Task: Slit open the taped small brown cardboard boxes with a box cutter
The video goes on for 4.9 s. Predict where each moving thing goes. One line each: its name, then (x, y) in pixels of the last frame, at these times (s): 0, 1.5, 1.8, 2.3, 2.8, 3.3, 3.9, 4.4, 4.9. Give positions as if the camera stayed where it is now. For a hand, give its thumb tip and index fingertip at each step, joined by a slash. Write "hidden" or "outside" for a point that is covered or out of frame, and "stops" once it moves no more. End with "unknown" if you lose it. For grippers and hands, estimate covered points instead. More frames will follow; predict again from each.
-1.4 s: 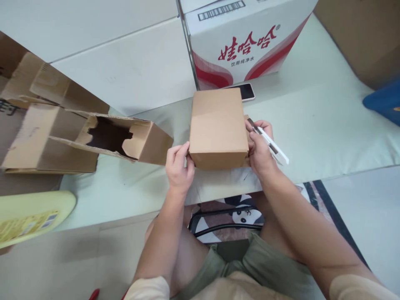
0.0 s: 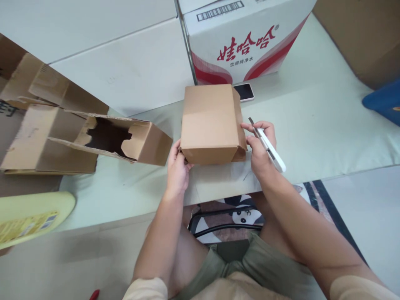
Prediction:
small brown cardboard box: (212, 125) (234, 120) (236, 121) (237, 122) (240, 122) (239, 121) (238, 121) (241, 123) (241, 121)
white box cutter: (269, 148) (302, 159) (272, 201) (260, 206) (253, 199) (243, 204) (245, 206) (261, 201) (253, 201)
left hand: (184, 148)/(183, 141) (212, 168)/(198, 149) (216, 167)/(201, 151) (218, 168)/(202, 152) (221, 169)/(203, 154) stops
right hand: (246, 137)/(255, 129) (280, 138)/(283, 130) (234, 170)/(238, 170) (232, 168)/(234, 176) (232, 162)/(232, 175) (227, 166)/(230, 182) (226, 169)/(231, 184) (233, 165)/(239, 176) (231, 164)/(234, 179)

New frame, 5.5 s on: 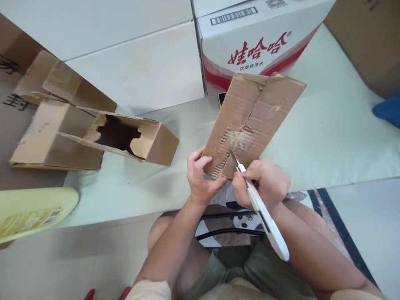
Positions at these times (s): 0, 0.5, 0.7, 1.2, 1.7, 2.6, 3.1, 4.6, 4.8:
white box cutter: (261, 208) (265, 211) (267, 213) (276, 202) (272, 193) (270, 203) (281, 208) (275, 196) (271, 193)
right hand: (239, 170)/(244, 184) (240, 176)/(246, 188) (239, 176)/(247, 189) (247, 169)/(254, 176) (246, 161)/(245, 162) (242, 164)/(242, 171) (242, 169)/(245, 177) (241, 161)/(242, 163) (241, 159)/(244, 161)

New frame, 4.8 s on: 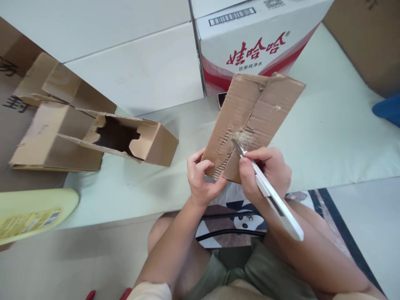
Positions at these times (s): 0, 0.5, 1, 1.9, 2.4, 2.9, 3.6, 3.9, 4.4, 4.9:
small brown cardboard box: (250, 124) (248, 124) (248, 123) (248, 123) (248, 123) (248, 123) (247, 123) (247, 123) (243, 123) (230, 126)
white box cutter: (271, 193) (270, 199) (270, 201) (269, 200) (268, 200) (268, 200) (271, 200) (271, 199) (315, 186) (293, 169)
left hand: (225, 171)/(213, 165) (225, 170)/(212, 166) (225, 170)/(211, 165) (225, 170)/(211, 164) (226, 170)/(211, 164) (225, 170)/(211, 164) (227, 171)/(211, 165) (226, 171)/(211, 164) (221, 169)/(207, 162) (206, 167)/(195, 156)
right hand: (240, 160)/(243, 161) (236, 165)/(237, 171) (236, 167)/(238, 173) (236, 167)/(236, 172) (236, 166)/(236, 173) (235, 167)/(237, 173) (236, 168)/(238, 174) (236, 167)/(238, 173) (295, 155)/(260, 164) (292, 143)/(278, 155)

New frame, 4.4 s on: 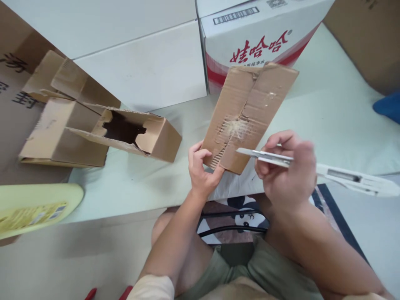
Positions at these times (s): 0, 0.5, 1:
small brown cardboard box: (248, 117) (235, 120) (250, 130)
white box cutter: (319, 171) (297, 158) (329, 166)
left hand: (225, 162)/(211, 156) (211, 160)/(199, 150) (197, 145)/(202, 147)
right hand: (300, 141)/(265, 154) (296, 132)/(282, 146) (313, 141)/(321, 143)

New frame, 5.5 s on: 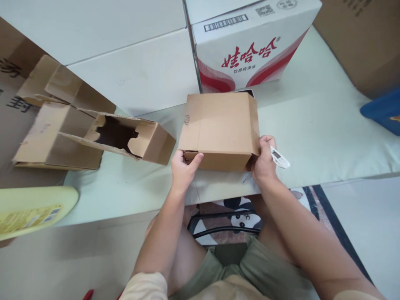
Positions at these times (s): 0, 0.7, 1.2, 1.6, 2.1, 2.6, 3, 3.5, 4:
left hand: (203, 153)/(194, 151) (207, 157)/(202, 161) (204, 154)/(201, 157) (202, 154)/(199, 156) (200, 154)/(192, 157) stops

